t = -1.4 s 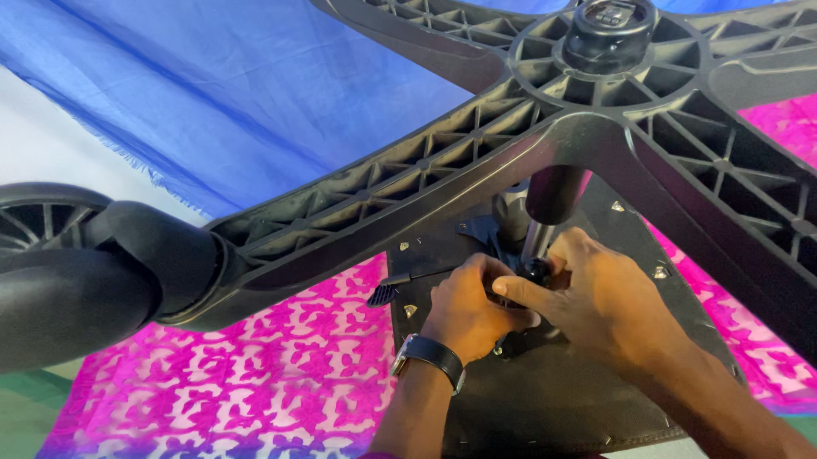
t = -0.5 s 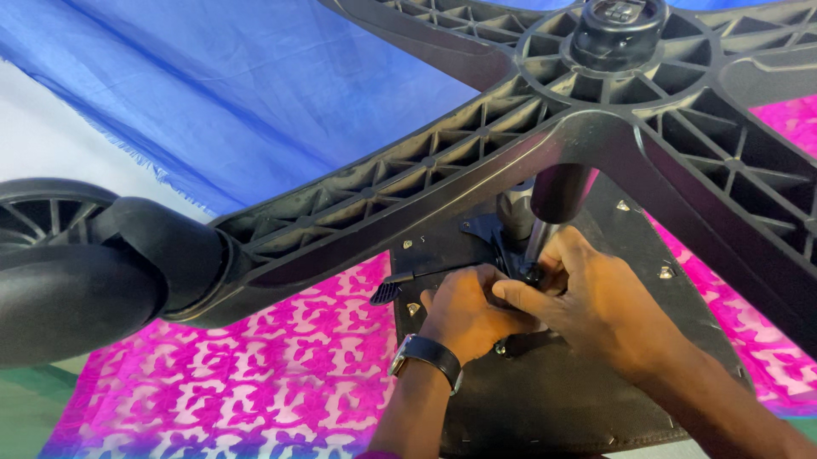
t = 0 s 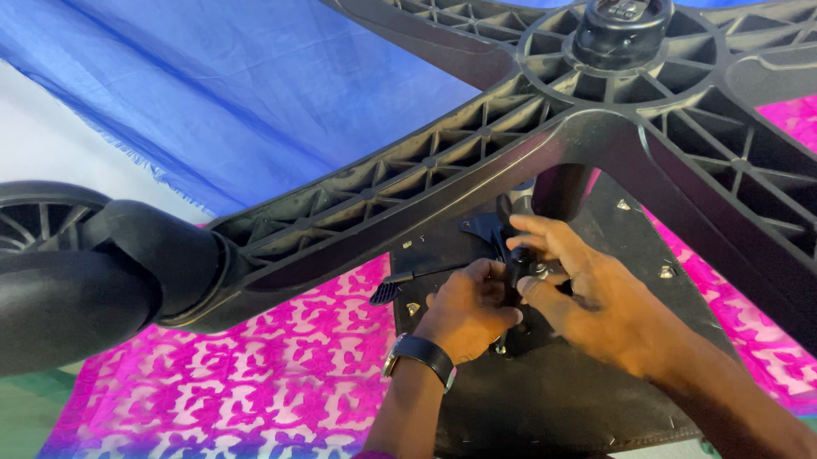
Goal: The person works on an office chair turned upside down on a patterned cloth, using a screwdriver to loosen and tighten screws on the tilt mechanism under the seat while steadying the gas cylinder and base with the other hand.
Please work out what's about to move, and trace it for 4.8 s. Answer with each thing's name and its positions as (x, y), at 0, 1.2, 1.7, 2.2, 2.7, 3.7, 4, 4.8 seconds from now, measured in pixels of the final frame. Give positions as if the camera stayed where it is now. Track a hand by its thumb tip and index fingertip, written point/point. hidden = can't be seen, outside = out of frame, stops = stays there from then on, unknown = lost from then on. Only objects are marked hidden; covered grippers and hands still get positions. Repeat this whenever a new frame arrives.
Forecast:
black-handled screwdriver: (517, 270) (520, 273) (526, 270) (533, 277) (516, 272) (538, 266) stops
left hand: (528, 313)/(523, 280) (527, 319)/(524, 294) (526, 324)/(524, 290) (545, 327)/(521, 297) (527, 313)/(535, 280) (506, 356)/(489, 348) (500, 352)/(496, 349) (504, 351)/(489, 348)
right hand: (521, 285)/(516, 218) (533, 287)/(523, 225) (512, 279)/(508, 229) (494, 286)/(560, 285) (532, 300)/(512, 249) (516, 271)/(545, 245) stops

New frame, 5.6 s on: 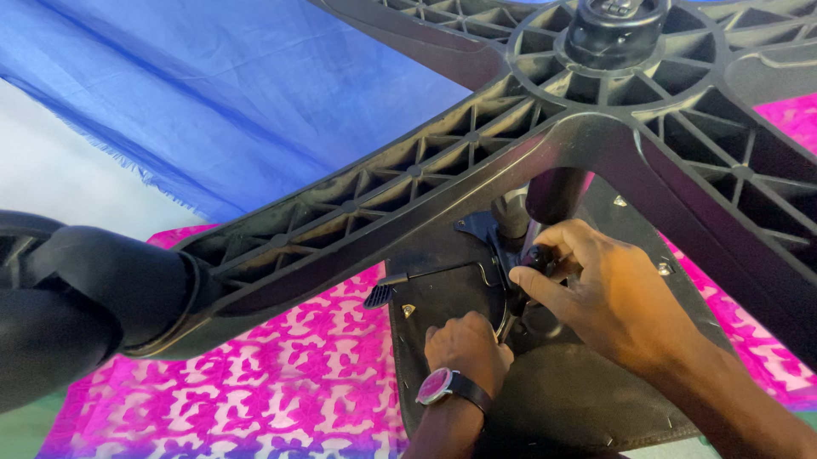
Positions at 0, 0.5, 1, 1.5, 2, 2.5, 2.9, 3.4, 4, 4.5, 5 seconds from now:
left hand: (501, 350)/(483, 349) (497, 352)/(493, 346) (504, 348)/(498, 352) (496, 341)/(493, 333) (498, 345)/(502, 336) (500, 347)/(490, 329) (502, 351)/(497, 327) (500, 343)/(485, 327) (498, 348)/(493, 327) (506, 344)/(480, 321) (500, 350)/(496, 328)
right hand: (511, 277)/(537, 249) (510, 280)/(528, 238) (514, 283)/(532, 243) (517, 277)/(539, 235) (521, 278)/(543, 238) (519, 278)/(543, 237) (521, 276)/(545, 238) (525, 277)/(546, 242) (522, 279)/(542, 240) (526, 276)/(550, 247) (527, 277)/(553, 249)

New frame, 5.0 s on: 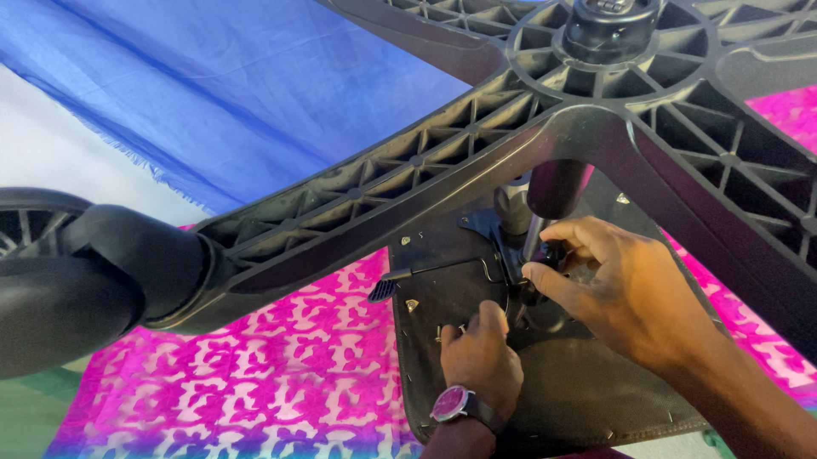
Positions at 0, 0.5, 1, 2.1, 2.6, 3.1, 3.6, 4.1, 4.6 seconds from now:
black-handled screwdriver: (545, 260) (544, 260) (542, 261) (545, 258) (539, 260) (531, 273) (522, 278) (520, 281) (517, 283)
left hand: (501, 346)/(498, 324) (499, 343)/(491, 323) (503, 342)/(480, 323) (498, 341)/(489, 317) (493, 345)/(475, 323) (511, 348)/(486, 323) (504, 347)/(487, 319) (502, 348)/(485, 323) (499, 344)/(496, 341)
right hand: (528, 272)/(554, 245) (527, 271)/(553, 241) (528, 271)/(551, 242) (528, 268)/(552, 239) (524, 270)/(548, 238) (516, 284)/(533, 245) (503, 295)/(520, 251) (505, 298)/(525, 266) (500, 301)/(507, 266)

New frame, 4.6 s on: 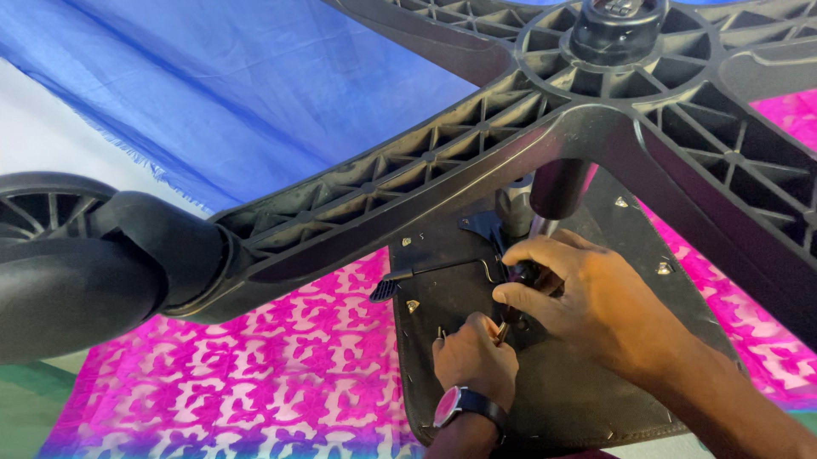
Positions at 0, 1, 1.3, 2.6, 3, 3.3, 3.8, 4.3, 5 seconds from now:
black-handled screwdriver: (521, 279) (511, 291) (518, 279) (514, 272) (524, 275) (531, 275) (517, 266) (510, 265) (517, 271)
left hand: (500, 342)/(496, 339) (498, 340)/(499, 338) (498, 335)/(496, 342) (508, 333)/(497, 316) (516, 335)/(499, 309) (532, 320)/(506, 302) (516, 310)/(517, 300) (523, 301)/(501, 283) (523, 308)/(480, 244)
right hand: (504, 297)/(511, 263) (512, 297)/(491, 262) (500, 293)/(513, 270) (499, 283)/(530, 259) (495, 272)/(551, 277) (502, 269)/(557, 275) (529, 275)/(510, 238) (483, 272)/(538, 273) (518, 275)/(496, 247)

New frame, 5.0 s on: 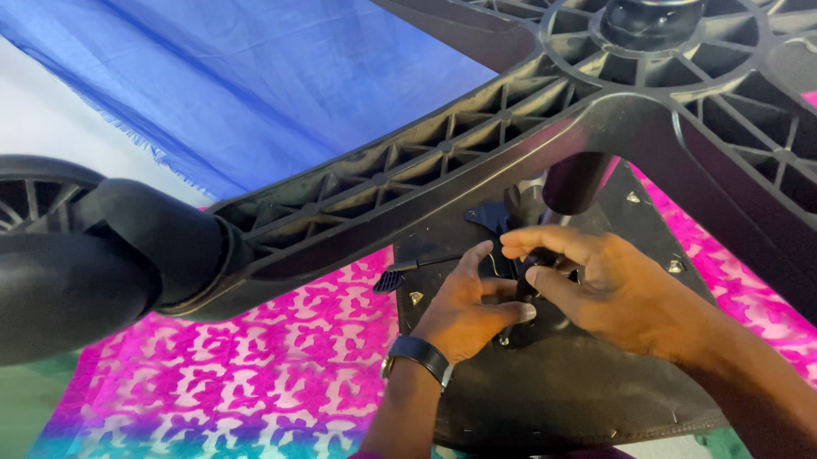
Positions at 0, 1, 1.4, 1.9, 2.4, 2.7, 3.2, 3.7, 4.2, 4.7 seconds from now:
black-handled screwdriver: (527, 273) (533, 266) (524, 265) (543, 265) (525, 259) (517, 266) (531, 256) (537, 266) (523, 267) (538, 257)
left hand: (532, 311)/(489, 243) (533, 310)/(517, 288) (515, 307)/(499, 245) (527, 317)/(520, 285) (529, 315)/(522, 283) (518, 313)/(506, 247) (527, 309)/(511, 289) (533, 313)/(522, 295) (527, 312)/(526, 279) (539, 308)/(514, 288)
right hand: (529, 278)/(506, 248) (495, 267)/(536, 256) (538, 275)/(512, 230) (517, 268)/(573, 274) (515, 267)/(518, 226) (534, 281)/(508, 249) (513, 266)/(548, 251) (506, 276)/(558, 266) (530, 280)/(521, 241) (511, 265)/(561, 257)

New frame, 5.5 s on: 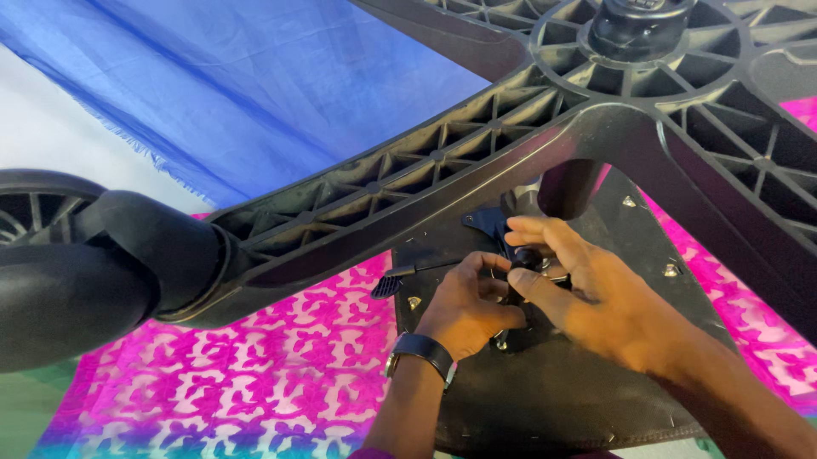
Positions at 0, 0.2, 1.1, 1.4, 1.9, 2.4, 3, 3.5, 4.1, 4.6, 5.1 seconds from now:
left hand: (522, 318)/(511, 272) (525, 321)/(519, 276) (539, 319)/(503, 284) (517, 316)/(505, 261) (528, 319)/(505, 250) (536, 323)/(505, 297) (520, 314)/(513, 289) (526, 319)/(512, 293) (536, 318)/(517, 297) (514, 321)/(511, 298) (521, 315)/(503, 297)
right hand: (517, 280)/(513, 230) (525, 284)/(503, 240) (491, 270)/(552, 260) (539, 268)/(528, 230) (513, 273)/(514, 233) (503, 269)/(568, 263) (528, 288)/(522, 233) (499, 276)/(506, 245) (497, 275)/(564, 270) (519, 280)/(507, 236) (494, 279)/(540, 259)

